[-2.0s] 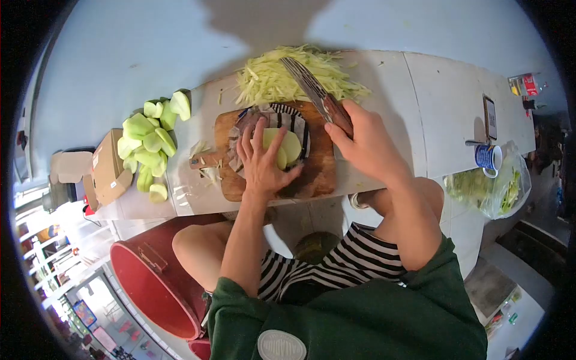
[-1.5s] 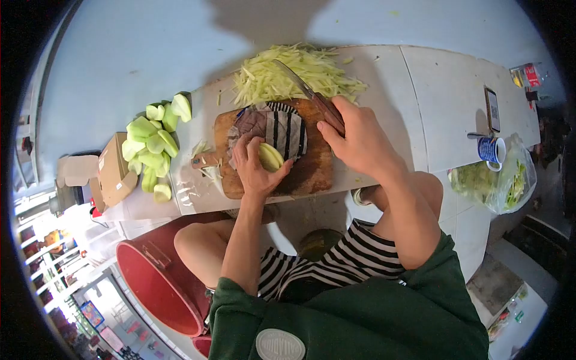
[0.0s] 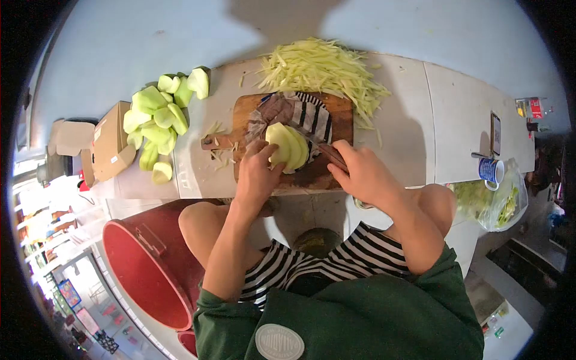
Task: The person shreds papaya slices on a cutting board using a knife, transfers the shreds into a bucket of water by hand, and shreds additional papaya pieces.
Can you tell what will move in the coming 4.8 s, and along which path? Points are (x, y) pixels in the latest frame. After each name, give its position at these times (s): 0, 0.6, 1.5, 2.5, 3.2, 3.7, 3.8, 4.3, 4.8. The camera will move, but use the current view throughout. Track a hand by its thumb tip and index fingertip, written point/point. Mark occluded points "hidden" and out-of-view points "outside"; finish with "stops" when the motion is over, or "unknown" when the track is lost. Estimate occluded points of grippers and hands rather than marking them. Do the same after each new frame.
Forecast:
knife with wooden handle: (315, 142) (306, 146) (295, 135) (294, 146) (287, 147) (289, 149) (291, 147) (285, 150) (284, 150)
stack of papaya slices: (287, 147) (287, 146) (286, 142) (286, 140) (284, 138) stops
left hand: (280, 166)/(275, 146) (279, 165)/(282, 151) (279, 162)/(283, 146) (282, 166)/(285, 150) (276, 162)/(280, 147) (277, 162)/(279, 149) (277, 169)/(280, 152) stops
right hand: (332, 166)/(337, 153) (321, 164)/(330, 154) (310, 161)/(321, 152) (313, 162)/(320, 151) (307, 166)/(315, 151) (306, 167)/(314, 155) (306, 168)/(315, 157) stops

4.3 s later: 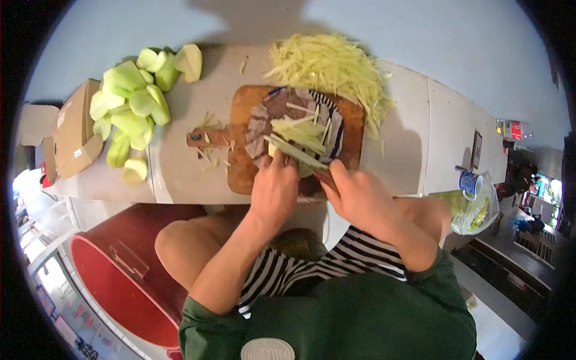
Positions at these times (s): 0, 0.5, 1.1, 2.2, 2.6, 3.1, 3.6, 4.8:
knife with wooden handle: (304, 159) (303, 159) (302, 161) (299, 164) (297, 161) (298, 166) (296, 172) (293, 176)
right hand: (325, 185)/(337, 175) (324, 183)/(335, 173) (321, 188)/(333, 179) (317, 189)/(327, 179) (317, 186)/(325, 177) (315, 188)/(324, 180) (312, 198)/(324, 189) (313, 206)/(325, 197)

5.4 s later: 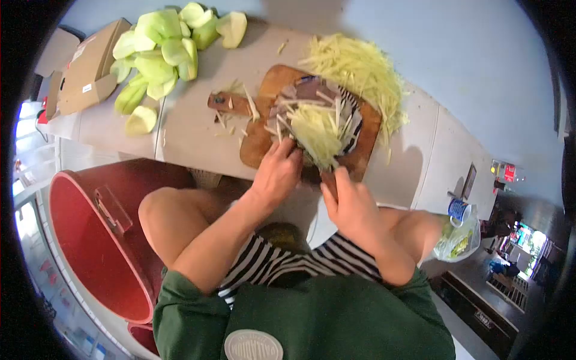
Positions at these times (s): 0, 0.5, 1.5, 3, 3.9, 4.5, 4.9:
knife with wooden handle: (313, 158) (311, 158) (311, 160) (401, 114) (416, 120) (419, 118) (393, 131)
round striped cloth mat: (314, 117) (314, 117) (314, 117) (314, 117) (316, 118) (335, 108) (343, 60)
stack of papaya slices: (318, 130) (317, 131) (318, 129) (318, 134) (321, 135) (372, 126) hidden
left hand: (296, 157)/(297, 153) (296, 165)/(298, 159) (293, 170)/(297, 162) (291, 136)/(284, 131) (287, 126)/(286, 130) (339, 81)/(339, 84) (367, 41)/(368, 42)
right hand: (323, 188)/(336, 179) (321, 186)/(333, 180) (318, 191)/(331, 185) (401, 152)/(408, 149) (414, 148)/(419, 153) (417, 146)/(420, 143) (403, 153)/(405, 155)

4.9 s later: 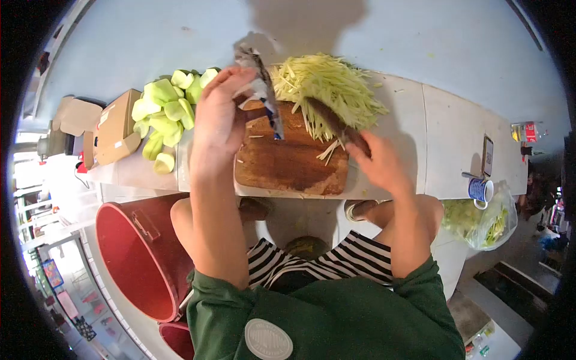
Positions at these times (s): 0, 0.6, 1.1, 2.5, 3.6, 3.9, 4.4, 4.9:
knife with wooden handle: (337, 125) (328, 121) (305, 41) (330, 92) (375, 63) stops
round striped cloth mat: (261, 87) (232, 126) (247, 123) (301, 137) stops
left hand: (246, 74)/(248, 73) (201, 113)/(202, 113) (219, 109)/(215, 111) (304, 112)/(328, 88) (335, 121)/(339, 72) (332, 100)/(328, 58) (310, 71)/(305, 57) (336, 94)/(359, 69)
right hand: (350, 141)/(361, 143) (347, 126)/(351, 117) (330, 56)/(338, 43) (359, 98)/(351, 90) (394, 88)/(399, 73) (390, 83)/(396, 71) stops

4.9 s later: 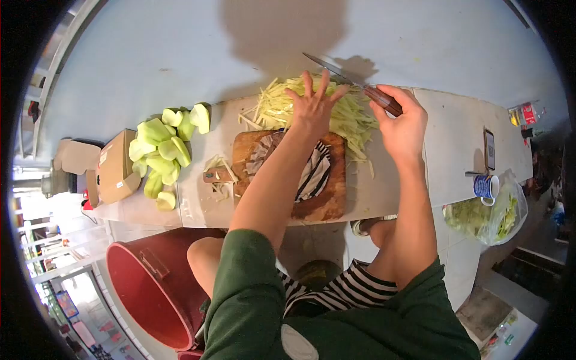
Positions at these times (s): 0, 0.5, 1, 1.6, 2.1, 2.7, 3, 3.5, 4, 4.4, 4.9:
knife with wooden handle: (355, 84) (366, 78) (393, 70) (409, 84) (400, 92) (403, 76) (403, 74) (409, 77) (390, 77) (377, 81) (368, 84)
handful of papaya shreds: hidden (317, 86) (293, 41) (108, 278) hidden hidden hidden hidden hidden hidden hidden
handful of papaya shreds: hidden hidden hidden hidden hidden hidden (339, 93) (332, 74) (189, 115) (120, 291) hidden
left hand: (323, 116)/(344, 86) (319, 94)/(330, 91) (301, 56)/(296, 42) (103, 271)/(100, 263) (148, 276)/(146, 275) (336, 141)/(358, 96) (342, 120)/(352, 102) (330, 86)/(325, 73) (202, 126)/(197, 109) (114, 283)/(107, 272) (129, 259)/(122, 254)
right hand: (375, 102)/(380, 87) (384, 99)/(390, 84) (404, 97)/(413, 87) (418, 108)/(426, 98) (411, 115)/(419, 104) (413, 97)/(420, 88) (414, 93)/(420, 85) (419, 97)/(425, 88) (403, 96)/(410, 86) (393, 102)/(399, 90) (385, 104)/(391, 93)

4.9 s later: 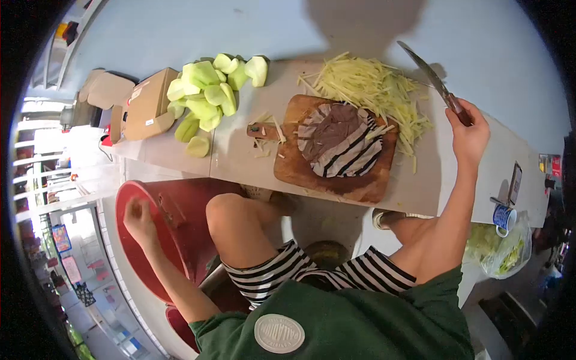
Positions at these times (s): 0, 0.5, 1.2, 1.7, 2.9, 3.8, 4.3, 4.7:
knife with wooden handle: (438, 85) (445, 86) (441, 82) (438, 83) (439, 91) (449, 91) (451, 96) (453, 94)
handful of papaya shreds: hidden hidden (352, 70) (352, 40) hidden hidden hidden hidden
handful of papaya shreds: hidden hidden hidden hidden hidden hidden (366, 74) (371, 55)
left hand: (145, 200)/(138, 194) (343, 100)/(360, 57) (348, 81)/(362, 73) (349, 54)/(346, 36) (156, 223)/(154, 222) (369, 106)/(387, 68) (364, 90)/(379, 76) (363, 66)/(367, 45)
right hand: (450, 109)/(456, 101) (454, 106)/(460, 98) (450, 101)/(457, 92) (449, 106)/(456, 97) (450, 113)/(455, 102) (460, 112)/(465, 102) (462, 116)/(467, 107) (464, 117)/(470, 107)

